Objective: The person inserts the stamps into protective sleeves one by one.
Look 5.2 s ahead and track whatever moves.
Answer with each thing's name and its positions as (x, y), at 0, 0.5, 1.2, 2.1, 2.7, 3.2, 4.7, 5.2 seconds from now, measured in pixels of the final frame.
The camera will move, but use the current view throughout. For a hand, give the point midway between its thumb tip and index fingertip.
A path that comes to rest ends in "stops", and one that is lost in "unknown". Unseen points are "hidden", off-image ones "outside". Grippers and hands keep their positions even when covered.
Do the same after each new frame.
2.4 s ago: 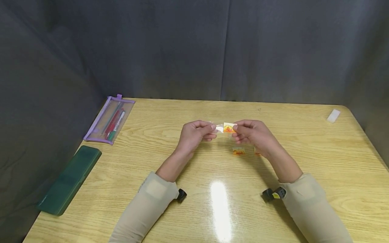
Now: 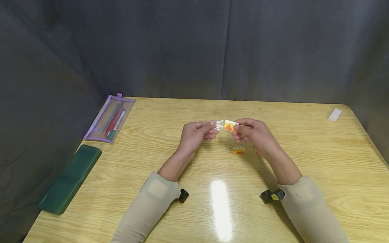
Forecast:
right hand: (232, 125) (231, 128) (230, 130) stops

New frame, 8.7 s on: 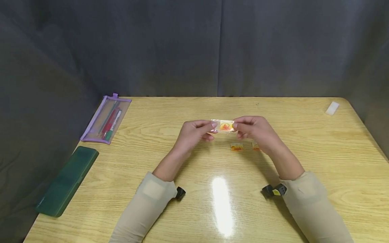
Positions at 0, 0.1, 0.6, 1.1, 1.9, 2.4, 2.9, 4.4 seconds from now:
orange and yellow stamp: (227, 126) (227, 125) (225, 126) (224, 127) (223, 126) (222, 127) (221, 127) (213, 124)
clear plastic stamp sleeve: (221, 126) (221, 126) (222, 126) (222, 127) (222, 127) (222, 127) (221, 127) (212, 124)
left hand: (216, 124) (216, 124) (216, 125) (216, 126) (216, 126) (216, 126) (216, 126) (206, 121)
right hand: (232, 125) (232, 125) (230, 124) (230, 126) (229, 126) (228, 126) (229, 124) (218, 122)

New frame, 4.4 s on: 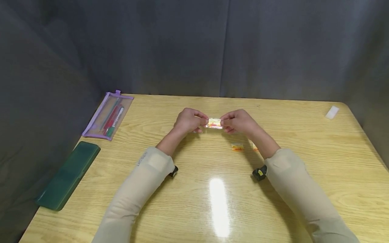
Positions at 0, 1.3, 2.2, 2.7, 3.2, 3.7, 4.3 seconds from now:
left hand: (208, 121) (205, 125) (205, 114) (208, 117) (219, 124) (227, 130) (229, 131)
right hand: (220, 122) (218, 124) (244, 116) (252, 124) (248, 135) (241, 142) (239, 146)

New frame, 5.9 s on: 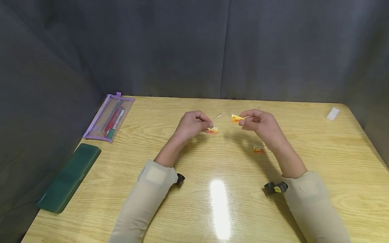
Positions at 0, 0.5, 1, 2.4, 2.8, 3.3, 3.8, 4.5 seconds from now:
orange and yellow stamp: (238, 119) (237, 120) (237, 121) (235, 125) stops
clear plastic stamp sleeve: (214, 119) (211, 123) (214, 120) (216, 127) stops
right hand: (238, 119) (238, 121) (238, 119) (236, 123) (236, 124) stops

